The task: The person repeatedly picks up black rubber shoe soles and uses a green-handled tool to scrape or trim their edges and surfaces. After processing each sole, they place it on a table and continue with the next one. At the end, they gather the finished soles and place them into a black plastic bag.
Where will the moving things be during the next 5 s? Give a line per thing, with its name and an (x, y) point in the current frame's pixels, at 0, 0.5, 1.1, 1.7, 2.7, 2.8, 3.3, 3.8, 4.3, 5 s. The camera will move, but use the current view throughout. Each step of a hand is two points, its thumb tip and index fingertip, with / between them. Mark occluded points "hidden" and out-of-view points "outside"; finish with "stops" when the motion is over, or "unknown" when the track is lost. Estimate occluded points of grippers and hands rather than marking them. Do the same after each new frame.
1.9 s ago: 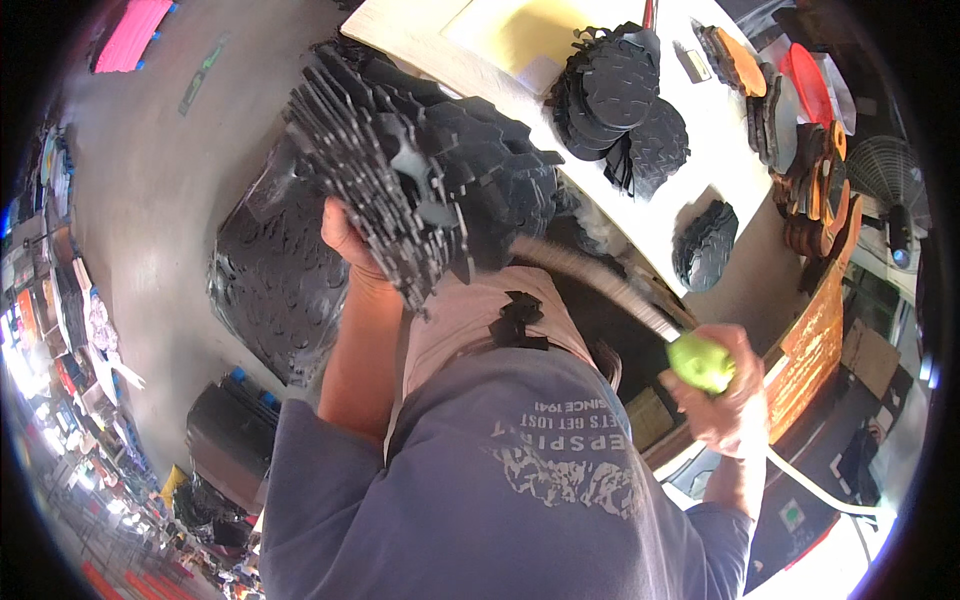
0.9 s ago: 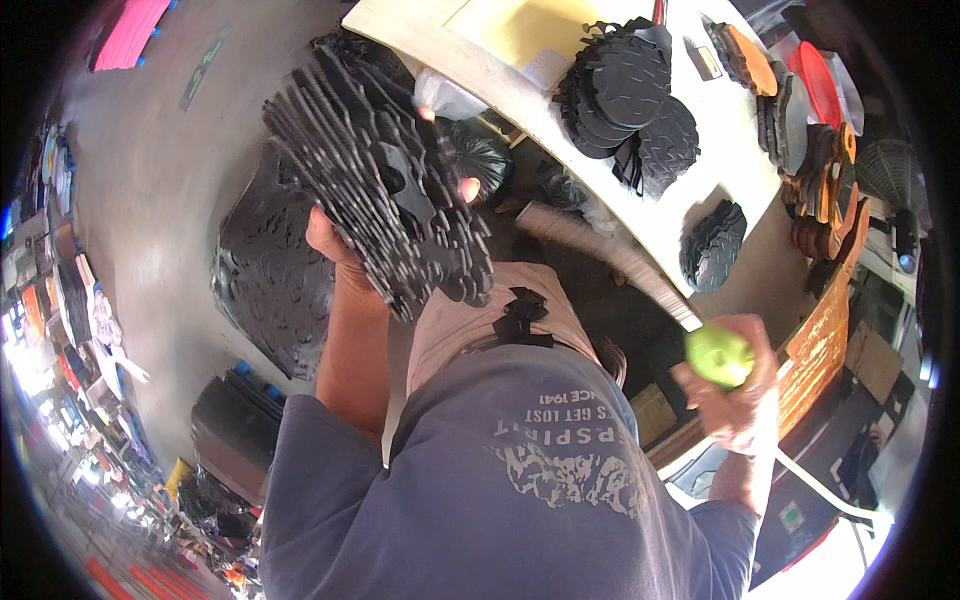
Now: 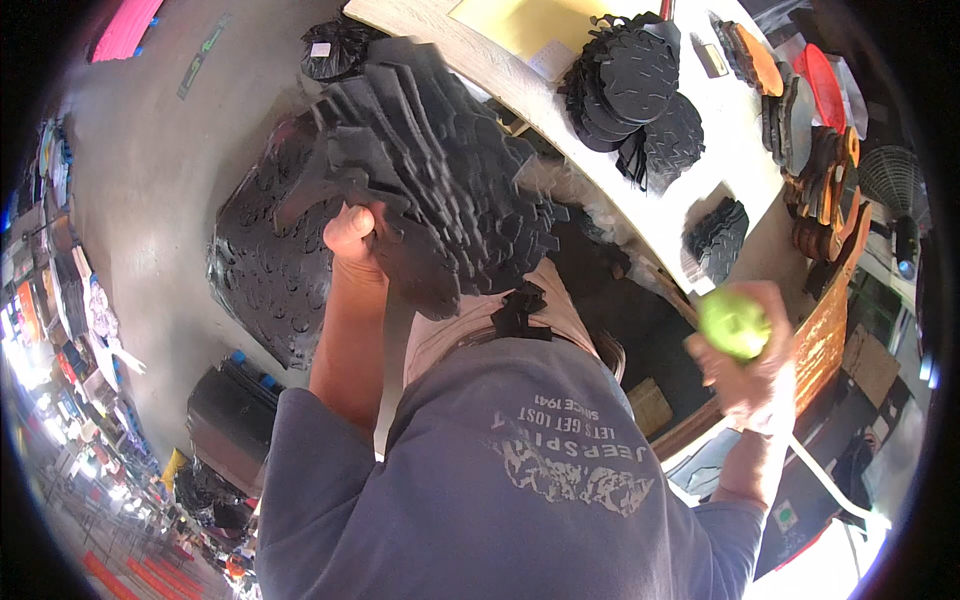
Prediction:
green-handled air blow gun: (732, 322) (699, 342) (669, 355) (657, 345) (669, 351) (668, 370) (688, 363) (708, 355) (726, 348) (726, 348)
stack of black rubber soles: (435, 177) (408, 145) (392, 142) (406, 137) (450, 154) (454, 157) (561, 250) (554, 253) (551, 247) (549, 245)
left hand: (347, 215)/(388, 161) (313, 163)/(351, 117) (304, 163)/(336, 114) (335, 148)/(359, 119) (393, 160)/(419, 131) (408, 166)/(427, 128) (536, 311)/(555, 222) (526, 299)/(540, 214) (542, 243)/(545, 210) (528, 269)/(531, 228)
right hand: (689, 338)/(719, 293) (664, 363)/(688, 317) (642, 374)/(662, 330) (632, 367)/(654, 323) (647, 377)/(667, 334) (642, 389)/(660, 347) (640, 283)/(673, 204) (684, 227)/(696, 213) (591, 290)/(620, 258) (545, 296)/(602, 215)

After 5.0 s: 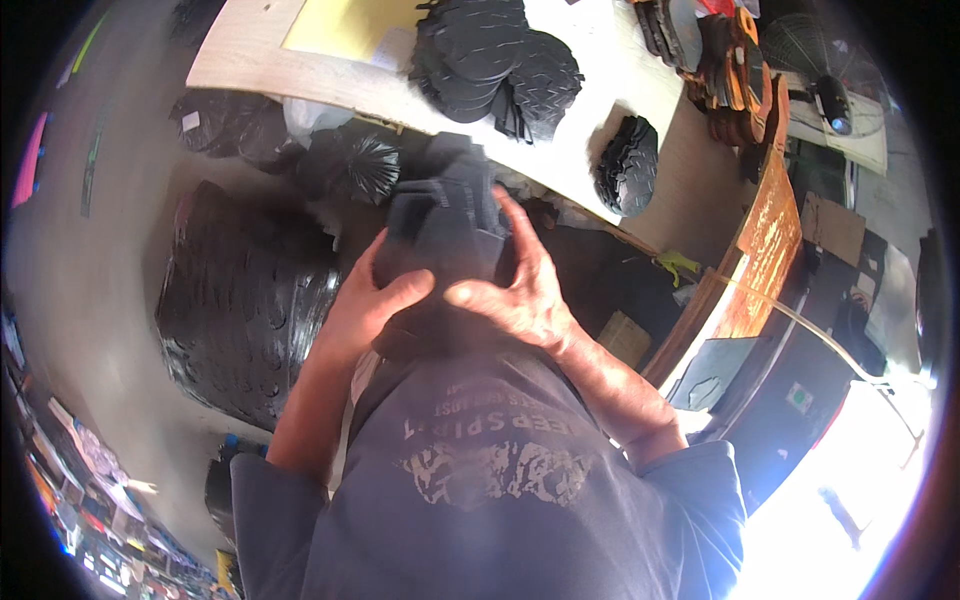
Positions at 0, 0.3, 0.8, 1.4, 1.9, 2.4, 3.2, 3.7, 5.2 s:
stack of black rubber soles: (442, 240) (450, 233) (602, 218) (627, 119) (648, 153) (616, 170) (545, 71) (552, 80) (552, 80)
stack of black rubber soles: (627, 163) (627, 163) (627, 163) (627, 163) (627, 163) (627, 163) (627, 163) (627, 163) (656, 202)
left hand: (425, 275)/(421, 228) (432, 264)/(422, 221) (557, 258)/(574, 196) (562, 103)/(583, 107) (616, 182)/(591, 129) (591, 208)/(569, 162) (536, 111)/(481, 89) (499, 187)/(473, 158) (640, 189)/(626, 178)
right hand: (447, 299)/(488, 187) (447, 293)/(470, 200) (589, 266)/(595, 201) (636, 181)/(636, 153) (643, 162)/(625, 84) (632, 193)/(631, 141) (562, 68)/(578, 76) (640, 146)/(662, 146) (692, 205)/(683, 204)

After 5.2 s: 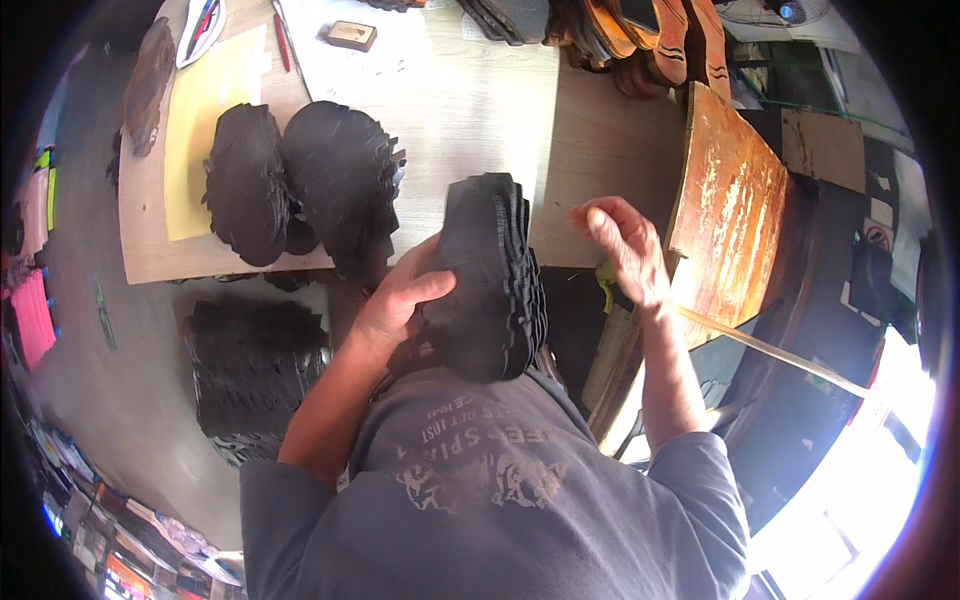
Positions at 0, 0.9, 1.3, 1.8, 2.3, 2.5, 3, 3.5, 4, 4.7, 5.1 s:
green-handled air blow gun: (607, 282) (524, 386) (428, 439) (423, 442) (417, 451) (422, 440) (417, 472) (412, 438) (409, 459) (425, 434) (421, 440)
stack of black rubber soles: (486, 277) (211, 381) (213, 442) (202, 411) (217, 409) (206, 462) (208, 429) (195, 472) (194, 377) (194, 399) (192, 431)
left hand: (449, 279)/(474, 238) (192, 422)/(185, 377) (190, 446)/(174, 409) (209, 441)/(192, 403) (220, 398)/(194, 394) (182, 448)/(163, 437) (185, 422)/(177, 401) (179, 451)/(166, 450) (215, 404)/(193, 399) (208, 455)/(189, 431) (204, 476)/(178, 440)
right hand: (577, 231)/(579, 222) (495, 424)/(503, 398) (421, 464)/(418, 444) (411, 467)/(402, 447) (416, 472)/(403, 452) (413, 475)/(403, 457) (406, 476)/(406, 462) (402, 473)/(392, 456) (406, 466)/(392, 454) (404, 469)/(402, 452) (398, 472)/(400, 450)

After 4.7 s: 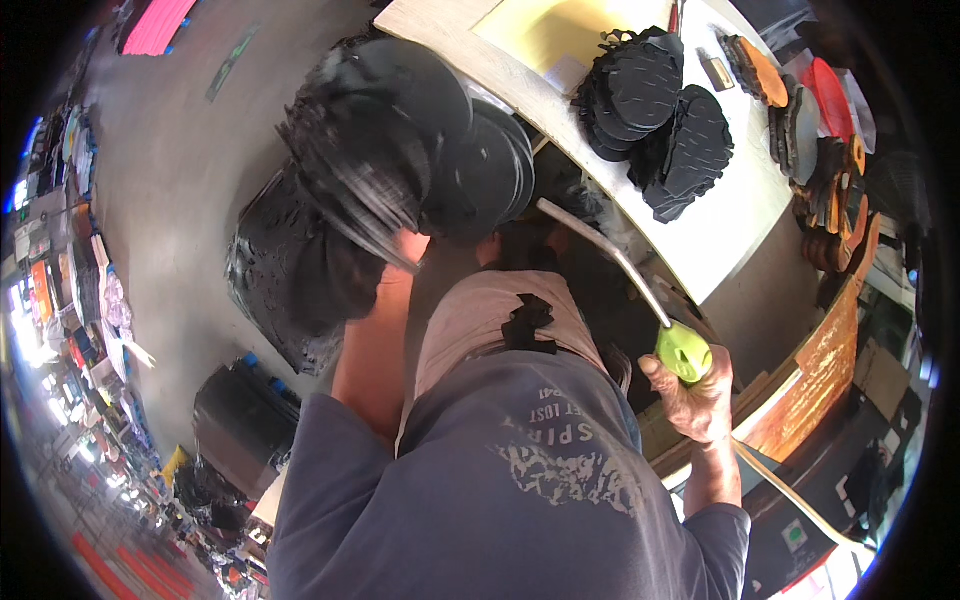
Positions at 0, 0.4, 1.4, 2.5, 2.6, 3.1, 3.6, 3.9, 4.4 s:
green-handled air blow gun: (682, 352) (675, 356) (631, 365) (741, 349) (741, 349) (741, 349) (741, 349) (741, 349) hidden
stack of black rubber soles: (402, 150) (383, 168) (440, 192) (577, 247) (577, 243) (545, 242) (608, 238) (614, 241) (611, 213)
left hand: (324, 218)/(354, 170) (316, 227)/(343, 161) (398, 239)/(414, 178) (537, 201)/(567, 215) (516, 176)/(561, 212) (539, 194)/(587, 222) (587, 179)/(574, 183) (597, 213)/(611, 213) (586, 224)/(591, 198)
right hand: (626, 378)/(635, 361) (630, 376)/(641, 357) (628, 389)/(638, 347) (586, 283)/(589, 216) (586, 302)/(585, 218) (559, 305)/(622, 185) (630, 255)/(619, 215) (648, 269)/(637, 209) (715, 291)/(724, 285)

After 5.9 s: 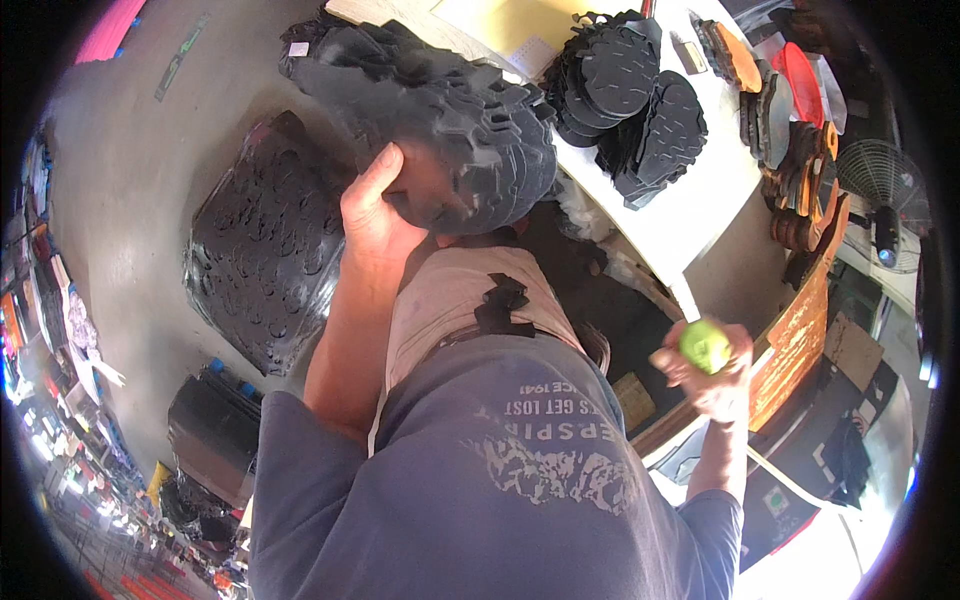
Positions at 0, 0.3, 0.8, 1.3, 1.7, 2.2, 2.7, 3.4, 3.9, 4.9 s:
green-handled air blow gun: (703, 345) (685, 357) (680, 355) (675, 358) (674, 353) (678, 347) (699, 341) (705, 337) stops
stack of black rubber soles: (442, 132) (433, 136) (406, 144) (405, 134) (412, 143) (425, 152) (419, 162) (527, 259) (532, 317) (712, 263)
left hand: (376, 153)/(412, 121) (345, 163)/(377, 129) (325, 167)/(364, 122) (334, 164)/(366, 120) (331, 200)/(373, 124) (352, 208)/(371, 157) (363, 208)/(374, 172) (462, 296)/(504, 243) (502, 304)/(538, 265) (706, 286)/(716, 224)
right hand: (637, 367)/(655, 354) (648, 366)/(666, 353) (640, 383)/(653, 365) (646, 382)/(659, 368) (645, 382)/(657, 365) (645, 378)/(664, 367) (643, 376)/(658, 360) (646, 338)/(663, 261) (619, 262)/(583, 246) (695, 323)/(700, 255)

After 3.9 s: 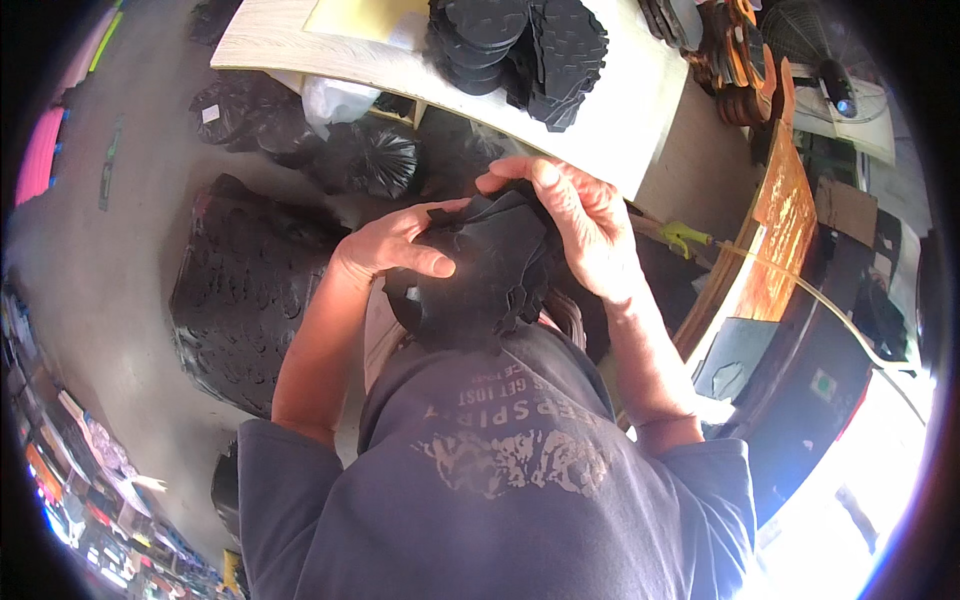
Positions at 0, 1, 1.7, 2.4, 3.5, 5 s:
stack of black rubber soles: (477, 267) (660, 154) (642, 117) (649, 138) (576, 42) (649, 124)
left hand: (445, 265)/(479, 219) (661, 178)/(649, 115) (624, 143)/(651, 93) (629, 150)/(639, 109) (562, 77)/(523, 51) (608, 143)/(627, 110)
right hand: (536, 171)/(496, 173) (666, 220)/(648, 154) (650, 147)/(655, 110) (666, 166)/(664, 126) (626, 37)/(618, 11) (697, 156)/(643, 98)

